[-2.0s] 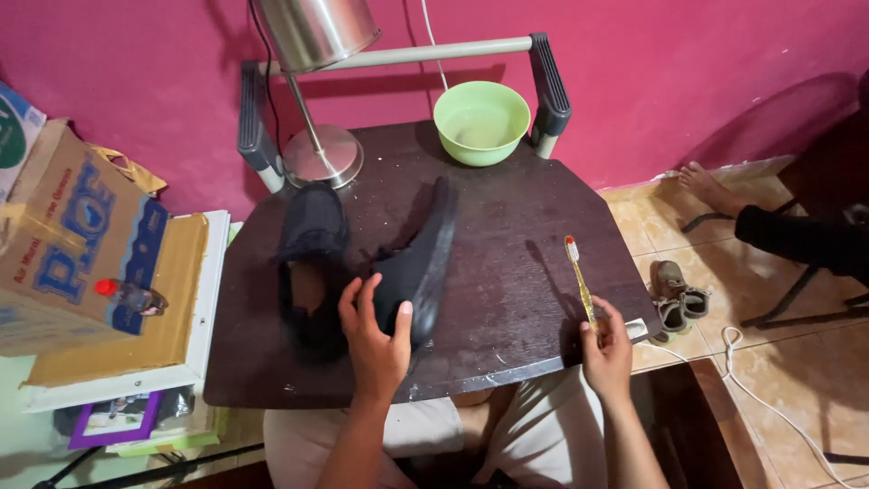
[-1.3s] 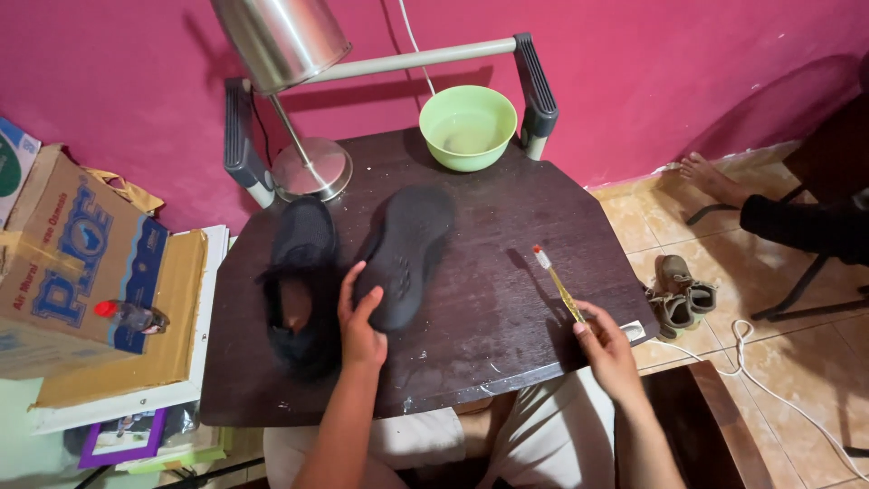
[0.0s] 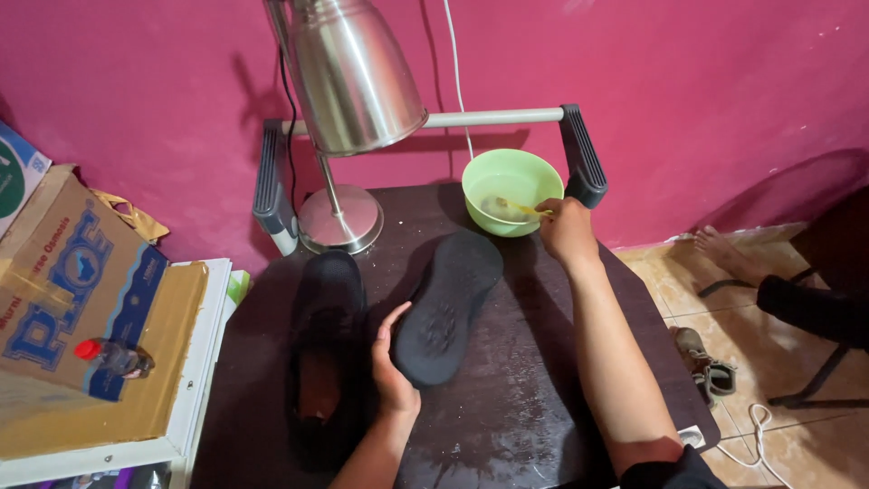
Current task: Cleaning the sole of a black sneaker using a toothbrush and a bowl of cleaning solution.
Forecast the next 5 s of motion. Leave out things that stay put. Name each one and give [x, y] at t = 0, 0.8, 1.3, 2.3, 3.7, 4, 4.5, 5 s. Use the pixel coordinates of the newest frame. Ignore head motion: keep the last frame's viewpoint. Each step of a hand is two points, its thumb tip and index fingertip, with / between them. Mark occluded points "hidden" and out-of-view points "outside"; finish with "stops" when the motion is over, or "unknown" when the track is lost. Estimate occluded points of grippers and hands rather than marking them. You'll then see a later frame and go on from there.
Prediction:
black sneaker: [447, 307] [455, 309] [462, 315] stops
yellow toothbrush: [527, 209] [542, 198] [547, 194] [542, 194] [547, 194] [544, 194] [543, 195] [535, 196]
left hand: [383, 329]/[406, 303] [397, 331]/[414, 306] [410, 339]/[426, 313] stops
right hand: [555, 219]/[536, 209] [554, 195]/[553, 189] [556, 197]/[551, 184] [556, 189]/[557, 181] [557, 187]/[555, 188] [554, 186]/[554, 189] [556, 191]/[555, 191] [555, 194]/[556, 189]

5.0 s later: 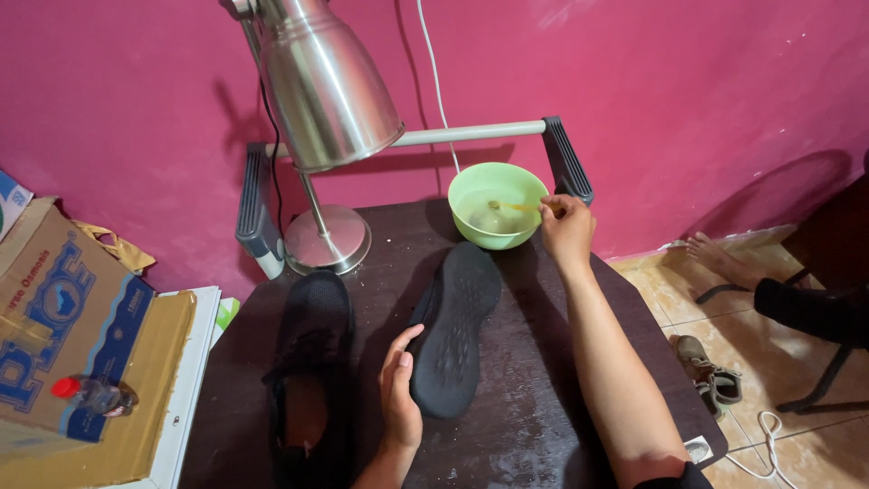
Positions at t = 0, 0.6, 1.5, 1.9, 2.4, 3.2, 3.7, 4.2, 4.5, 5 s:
right hand: [543, 205]/[543, 200] [545, 206]/[543, 201] [551, 210]/[541, 200] [547, 208]/[544, 199] [536, 204]/[541, 212] [535, 208]/[536, 208] [537, 205]/[536, 201] [533, 206]/[533, 206] [529, 203]/[534, 218] [527, 205]/[532, 218]

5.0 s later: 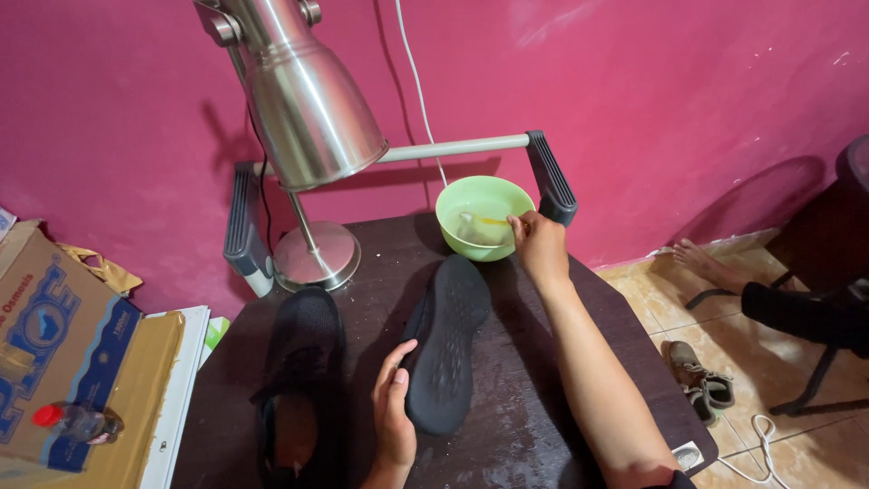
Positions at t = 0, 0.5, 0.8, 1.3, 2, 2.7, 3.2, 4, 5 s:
right hand: [512, 218]/[518, 230] [511, 217]/[514, 227] [521, 221]/[513, 213] [513, 220]/[513, 217] [510, 218]/[515, 229] [509, 219]/[512, 229] [511, 222]/[512, 215] [513, 219]/[514, 227] [516, 227]/[512, 217]

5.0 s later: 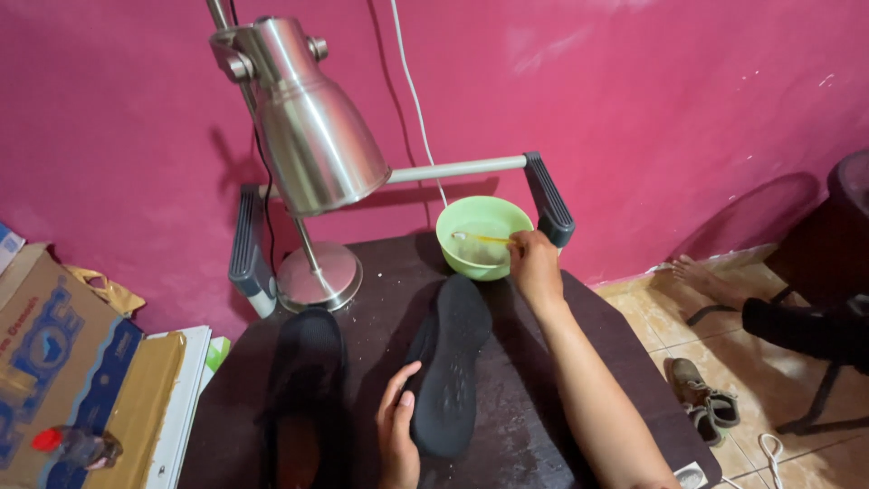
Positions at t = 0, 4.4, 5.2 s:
yellow toothbrush: [492, 240] [518, 216] [547, 219]
left hand: [406, 396]/[416, 366] [424, 437]/[431, 413] [432, 424]/[433, 394]
right hand: [515, 247]/[511, 238] [552, 216]/[547, 209] [577, 220]/[578, 223]

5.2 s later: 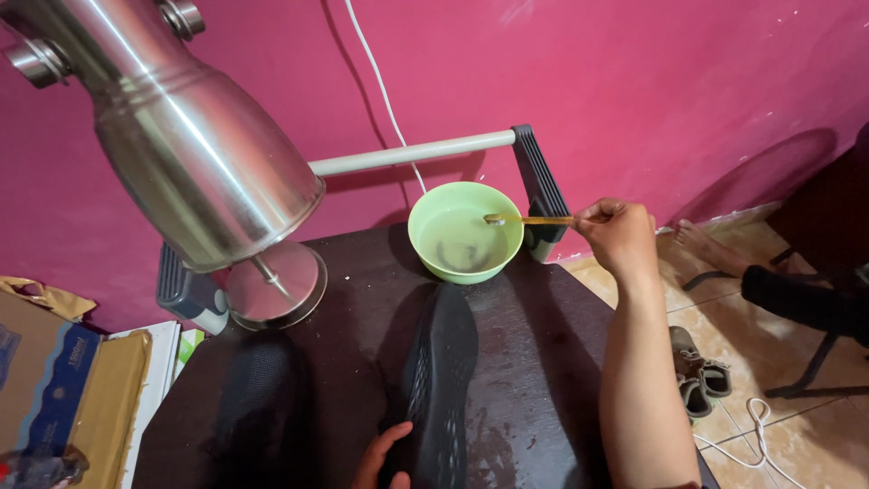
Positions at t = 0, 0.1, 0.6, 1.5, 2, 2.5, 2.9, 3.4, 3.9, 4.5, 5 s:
black sneaker: [439, 384] [439, 386] [437, 385] [431, 390] [430, 389] [426, 400] [422, 405] [411, 415] [415, 411] [417, 401] [418, 409]
yellow toothbrush: [539, 220] [540, 224] [523, 213] [513, 227] [516, 224] [507, 213] [504, 223] [512, 246] [430, 486] [437, 414] [490, 343]
left hand: [405, 472]/[409, 429] [404, 473]/[409, 427] [403, 472]/[406, 429] [384, 465]/[393, 419] [383, 462]/[390, 420] [378, 466]/[385, 416] [363, 439]/[383, 402] [352, 447]/[375, 410] [328, 442]/[374, 408] [324, 432]/[375, 398] [322, 432]/[375, 400]
right hand: [574, 222]/[576, 225] [578, 235]/[579, 237] [562, 238]/[560, 238] [556, 247]/[553, 234] [561, 246]/[547, 250] [544, 226]/[549, 241] [536, 245]/[532, 253] [545, 279]/[542, 279] outside [510, 459]/[466, 430] [535, 396]/[504, 360]

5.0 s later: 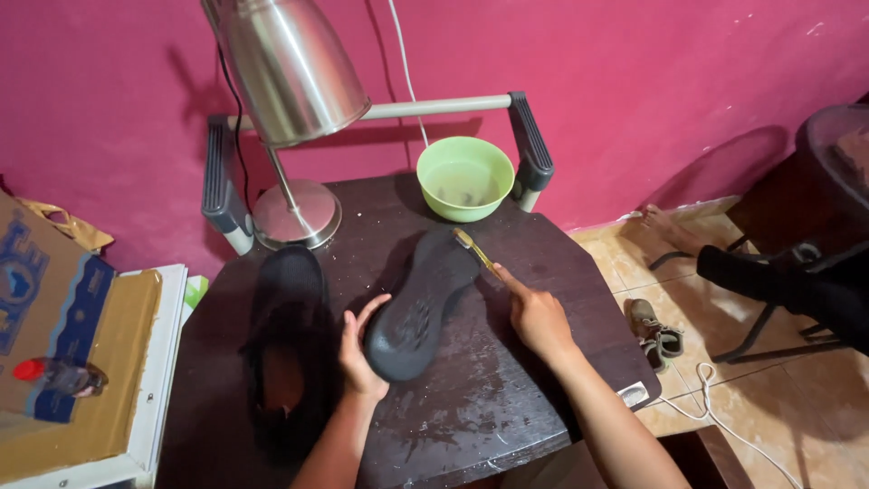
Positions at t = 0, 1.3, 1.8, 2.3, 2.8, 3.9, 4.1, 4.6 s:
black sneaker: [422, 303] [433, 318] stops
yellow toothbrush: [483, 258] [454, 319] [489, 306] [523, 296] [515, 308] [471, 355] [464, 369] [476, 352]
left hand: [344, 313]/[386, 296] [363, 321]/[394, 306] [367, 322]/[396, 305] [364, 319]/[394, 305] [363, 317]/[394, 305] [360, 314]/[396, 306] [357, 312]/[396, 305] [352, 311]/[395, 303]
right hand: [518, 301]/[494, 271] [500, 367]/[475, 329] [532, 366]/[507, 323] [547, 349]/[532, 310] [540, 362]/[529, 321] [515, 417]/[499, 375] [516, 440]/[495, 395] [522, 424]/[502, 381]

